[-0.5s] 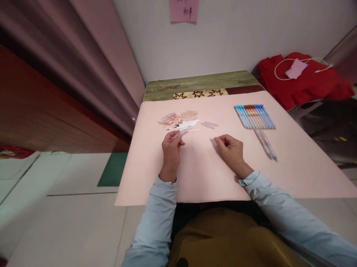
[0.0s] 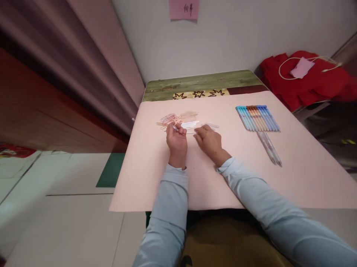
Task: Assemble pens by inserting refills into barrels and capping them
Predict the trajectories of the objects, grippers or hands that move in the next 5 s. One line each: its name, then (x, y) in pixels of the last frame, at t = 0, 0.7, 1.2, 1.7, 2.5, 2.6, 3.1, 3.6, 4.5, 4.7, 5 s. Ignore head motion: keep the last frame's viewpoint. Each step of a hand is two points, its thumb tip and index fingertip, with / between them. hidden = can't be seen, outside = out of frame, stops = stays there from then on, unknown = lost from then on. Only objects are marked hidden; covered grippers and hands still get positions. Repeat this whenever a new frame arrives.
translucent grey pen barrel: (176, 129) (186, 124) hidden hidden hidden hidden (183, 125) (183, 126) (189, 151) (193, 158) (205, 164)
white pen refill: (190, 133) (196, 118) (172, 120) (173, 121) (173, 118) (174, 118) (181, 118) (204, 127) (215, 173) (220, 177) (231, 189)
translucent grey pen tip section: (207, 127) (207, 127) (203, 125) (191, 127) (193, 125) (193, 126) (192, 130) (208, 137) (226, 180) (231, 184) (245, 195)
left hand: (172, 121)/(174, 123) (194, 121)/(191, 124) (177, 116)/(177, 122) (179, 116)/(177, 124) (177, 114)/(178, 123) (177, 115)/(178, 123) (187, 119)/(186, 127) (177, 121)/(181, 118) (180, 136)/(190, 132) (187, 142)/(196, 136) (207, 149)/(213, 145)
right hand: (196, 133)/(195, 131) (214, 116)/(211, 119) (207, 127)/(208, 128) (197, 129)/(196, 128) (199, 127)/(198, 128) (199, 127)/(198, 128) (192, 133)/(193, 130) (210, 142)/(207, 139) (228, 189)/(225, 181) (234, 193)/(230, 184) (247, 207)/(243, 194)

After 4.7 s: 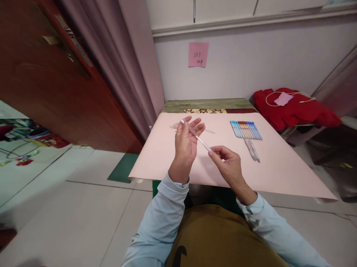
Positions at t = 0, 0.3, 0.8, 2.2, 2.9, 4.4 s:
translucent grey pen barrel: (189, 128) (193, 128) (206, 128) (192, 132) (202, 130) (238, 146)
translucent grey pen tip section: (210, 151) (215, 152) (219, 146) (206, 146) (216, 142) (243, 159)
left hand: (186, 117)/(191, 118) (194, 119)/(198, 121) (216, 131)/(212, 131) (200, 131)/(196, 131) (211, 129)/(208, 129) (247, 148)/(241, 149)
right hand: (209, 152)/(210, 151) (213, 153)/(214, 152) (219, 149)/(221, 150) (212, 140)/(204, 153) (214, 140)/(217, 143) (243, 158)/(242, 163)

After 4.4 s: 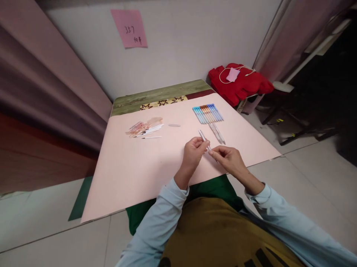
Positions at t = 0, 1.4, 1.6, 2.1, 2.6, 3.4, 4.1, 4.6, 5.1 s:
translucent grey pen barrel: (203, 138) (217, 130) stops
translucent grey pen tip section: (210, 151) (223, 140) stops
translucent grey pen tip section: (175, 125) (175, 125) (175, 125) (175, 125) (172, 121) (175, 114) (164, 117) (164, 118) (167, 114)
white pen refill: (152, 137) (152, 137) (152, 137) (152, 137) (152, 137) (149, 123) (146, 110) (150, 109) (163, 108)
left hand: (210, 141)/(206, 142) (172, 147)/(171, 145) (144, 135)/(141, 134) (116, 131)/(115, 129) (124, 129)/(125, 130) (149, 133)/(149, 132) (147, 108)/(145, 113) (152, 107)/(150, 111) (145, 114)/(141, 112)
right hand: (209, 152)/(210, 156) (221, 136)/(223, 133) (187, 130)/(187, 130) (178, 115)/(179, 116) (170, 117)/(173, 118) (173, 112)/(174, 116) (164, 115)/(164, 117) (162, 115)/(164, 116) (165, 114)/(166, 116)

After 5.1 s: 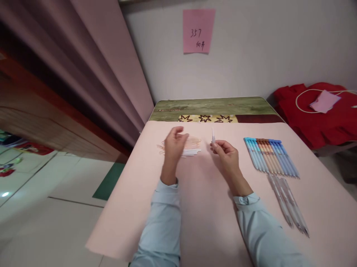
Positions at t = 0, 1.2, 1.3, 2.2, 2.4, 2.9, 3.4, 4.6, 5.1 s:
white pen refill: (213, 134) (212, 134) (212, 134) (214, 134) (213, 134) (214, 133) (213, 134) (209, 137) (206, 138)
translucent grey pen barrel: hidden hidden hidden hidden hidden (170, 140) (170, 140) (191, 129) (188, 130)
left hand: (187, 136)/(184, 131) (163, 141)/(165, 140) (166, 142)/(168, 142) (160, 148)/(158, 148) unknown

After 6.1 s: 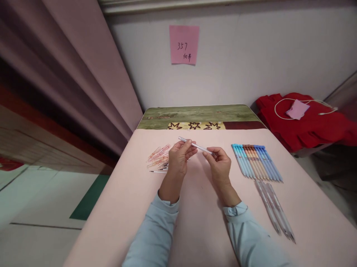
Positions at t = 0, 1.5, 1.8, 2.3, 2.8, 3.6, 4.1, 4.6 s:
translucent grey pen tip section: (209, 152) (205, 162) (203, 192) outside outside (302, 227) (294, 215) hidden
translucent grey pen barrel: (189, 142) (188, 144) (181, 172) (177, 233) (161, 248) (290, 203) (287, 194) hidden
left hand: (192, 140)/(190, 142) (195, 144)/(190, 143) (188, 176)/(185, 171) (183, 266)/(179, 228) outside/(173, 244) (200, 249)/(194, 227) (288, 261)/(276, 227) (294, 231)/(294, 216)
right hand: (204, 152)/(208, 151) (198, 166)/(205, 161) (209, 188)/(199, 198) (200, 263)/outside outside (309, 229)/(304, 226) (299, 216)/(296, 211) (295, 208)/(288, 203)

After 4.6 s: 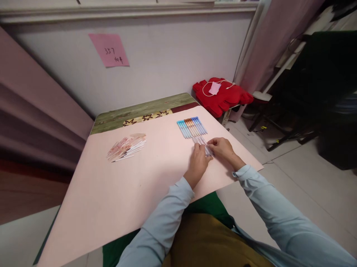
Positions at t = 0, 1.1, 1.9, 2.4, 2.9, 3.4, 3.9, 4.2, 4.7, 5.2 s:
translucent peach pen tip section: hidden hidden hidden hidden (136, 139) (134, 137) (159, 132) (153, 130) (147, 128) (146, 130)
white pen refill: hidden hidden (127, 162) (127, 162) (127, 162) (127, 162) (127, 162) (127, 162) (125, 146) (122, 127)
left hand: (211, 158)/(208, 150) (94, 158)/(92, 157) unknown
right hand: (210, 146)/(208, 146) (144, 139)/(146, 139) (137, 150)/(135, 151) (143, 139)/(143, 139) (141, 135)/(142, 138) (136, 134)/(138, 137) (158, 132)/(162, 131) (153, 131)/(155, 130) (147, 128)/(148, 130) (145, 131)/(148, 133)

